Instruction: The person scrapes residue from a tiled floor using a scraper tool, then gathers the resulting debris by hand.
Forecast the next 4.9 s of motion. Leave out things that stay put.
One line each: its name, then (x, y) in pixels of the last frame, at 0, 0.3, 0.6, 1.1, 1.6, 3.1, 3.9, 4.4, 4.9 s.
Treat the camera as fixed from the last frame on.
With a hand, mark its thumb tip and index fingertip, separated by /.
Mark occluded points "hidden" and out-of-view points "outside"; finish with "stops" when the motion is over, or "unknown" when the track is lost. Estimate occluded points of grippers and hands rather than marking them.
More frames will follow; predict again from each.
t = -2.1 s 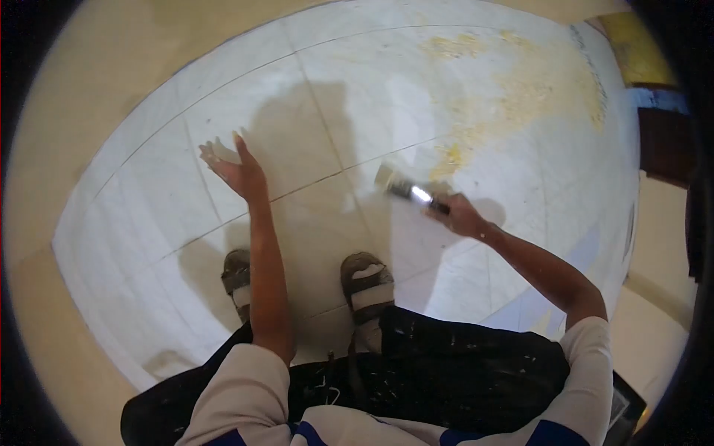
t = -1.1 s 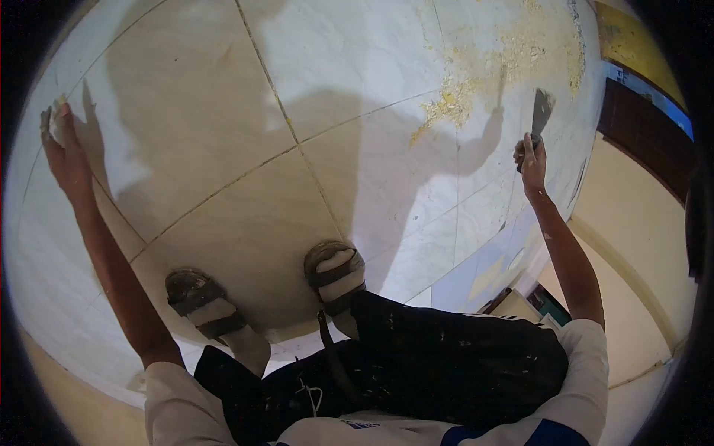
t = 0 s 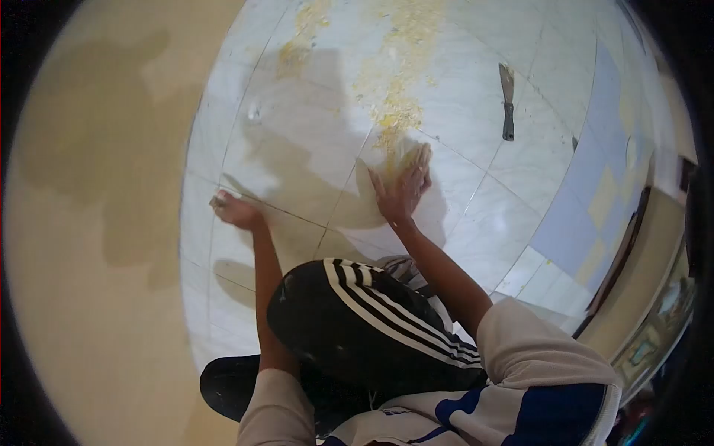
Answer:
pile of yellow and white paint flakes: (399, 89) (402, 57) (409, 14) (404, 13) (411, 23) stops
left hand: (228, 188)/(210, 194) (260, 83)/(229, 96) (340, 29)/(297, 22) (390, 28)/(365, 0) (366, 234)/(395, 231) (232, 80)/(224, 60) (342, 82)/(329, 61) (356, 85)/(330, 64) (360, 87)/(335, 65)
right hand: (373, 169)/(423, 146) (379, 98)/(434, 99) (388, 47)/(438, 56) (420, 49)/(456, 41) (495, 167)/(508, 165) (479, 311)/(488, 321) (478, 211)/(506, 218) (515, 294)/(523, 304) (502, 230)/(520, 217)

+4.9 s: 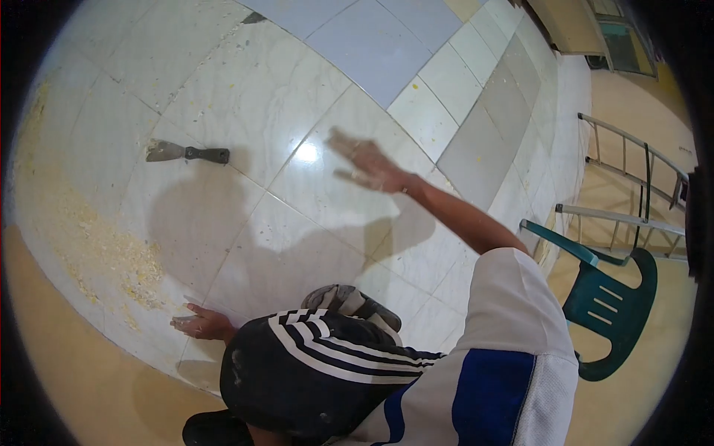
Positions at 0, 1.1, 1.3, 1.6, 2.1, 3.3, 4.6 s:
left hand: (187, 303)/(172, 320) (190, 302)/(173, 318) (190, 303)/(173, 320) (190, 303)/(173, 320) (189, 306)/(174, 319) (188, 305)/(174, 317) (178, 328)/(188, 351)
right hand: (341, 176)/(331, 140) (267, 223)/(259, 182) (384, 161)/(400, 132) (279, 240)/(289, 195) (280, 174)/(285, 146) (277, 227)/(299, 188) (238, 294)/(228, 262)

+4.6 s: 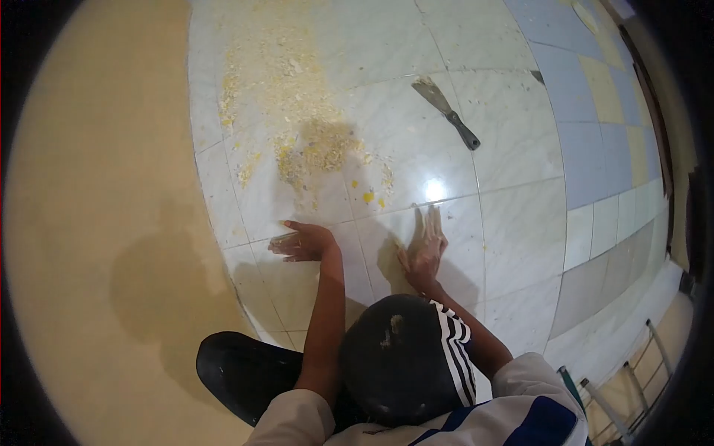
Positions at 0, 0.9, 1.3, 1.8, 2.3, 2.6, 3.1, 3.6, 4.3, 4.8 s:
pile of yellow and white paint flakes: (307, 139) (282, 90) (293, 119) (293, 119) (296, 119) (295, 119) (297, 114) (293, 101) stops
left hand: (289, 219)/(272, 243) (259, 96)/(238, 107) (363, 184)/(340, 148) (457, 277)/(471, 251) (381, 152)/(371, 120) (377, 247)/(396, 215) (347, 167)/(336, 128) (245, 217)/(232, 242) (235, 140)/(224, 146) (246, 174)/(220, 175)
right hand: (399, 242)/(422, 213) (285, 77)/(299, 51) (478, 203)/(488, 184) (504, 210)/(509, 194) (499, 213)/(495, 203) (500, 208)/(492, 200) (471, 203)/(464, 198) (452, 211)/(448, 202) (444, 212)/(451, 201) (447, 193)/(452, 192)

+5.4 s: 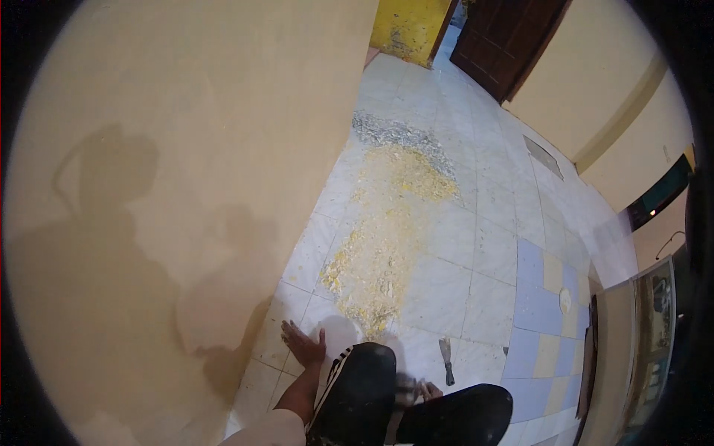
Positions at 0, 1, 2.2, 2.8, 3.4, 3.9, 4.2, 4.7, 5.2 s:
pile of yellow and white paint flakes: (368, 290) (363, 301) (387, 250) (387, 250) (382, 249) (381, 249) (389, 253) (377, 252) (385, 251)
left hand: (322, 330)/(289, 322) (385, 333)/(346, 319) (395, 328)/(378, 314) (426, 322)/(439, 302) (415, 287)/(426, 271) (426, 292)/(436, 280) (359, 319)/(345, 303) (331, 270)/(304, 275) (350, 278)/(332, 270)

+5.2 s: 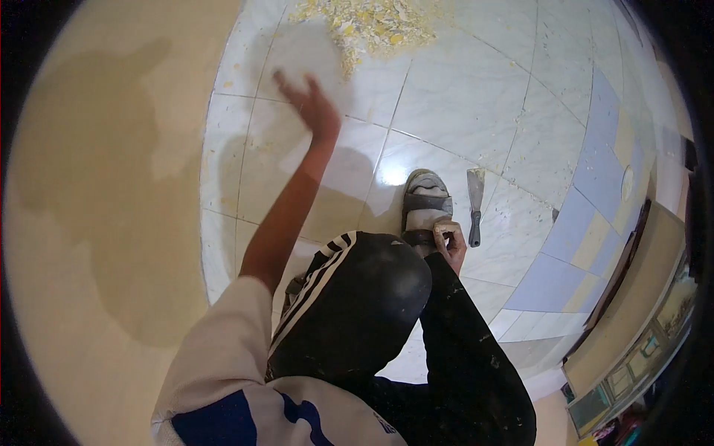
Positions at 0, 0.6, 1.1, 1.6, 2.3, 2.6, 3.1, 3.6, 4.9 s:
pile of yellow and white paint flakes: (374, 25) (371, 17) (368, 21) (368, 21) (386, 22) (384, 19) (377, 16) (392, 12) (376, 22)
left hand: (310, 77)/(281, 71) (379, 21)/(321, 21) (371, 120)/(324, 111) (346, 46)/(296, 45) outside (338, 6)/(317, 1) (312, 28)/(278, 27) outside outside
right hand: (436, 231)/(437, 230) (432, 220)/(438, 226) (431, 221)/(438, 228) (433, 223)/(438, 231) (435, 232)/(439, 238) (443, 215)/(447, 218) (454, 116)/(477, 97) (499, 16)/(520, 15) outside

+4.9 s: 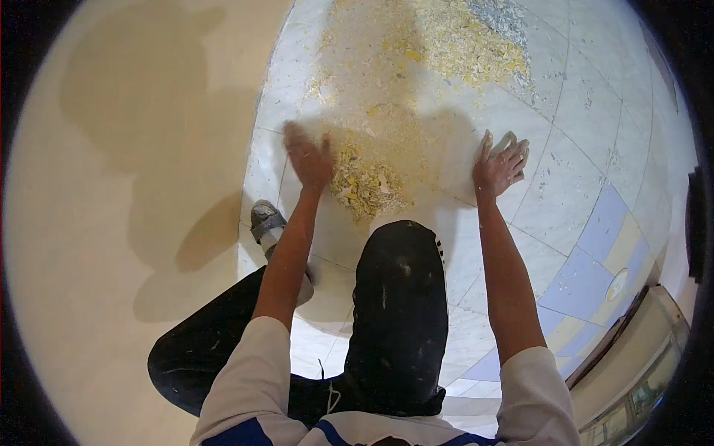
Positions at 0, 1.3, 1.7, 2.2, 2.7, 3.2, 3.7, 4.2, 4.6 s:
pile of yellow and white paint flakes: (365, 182) (366, 183) (366, 183) (366, 183) (366, 183) (364, 185) (380, 162) (381, 180) (381, 180)
left hand: (323, 136)/(294, 123) (356, 95)/(353, 64) (359, 45)/(341, 30) (344, 8)/outside (325, 40)/(330, 27) (316, 200)/(303, 190) (329, 70)/(325, 63) (369, 28)/(364, 14) (330, 233)/(313, 219)

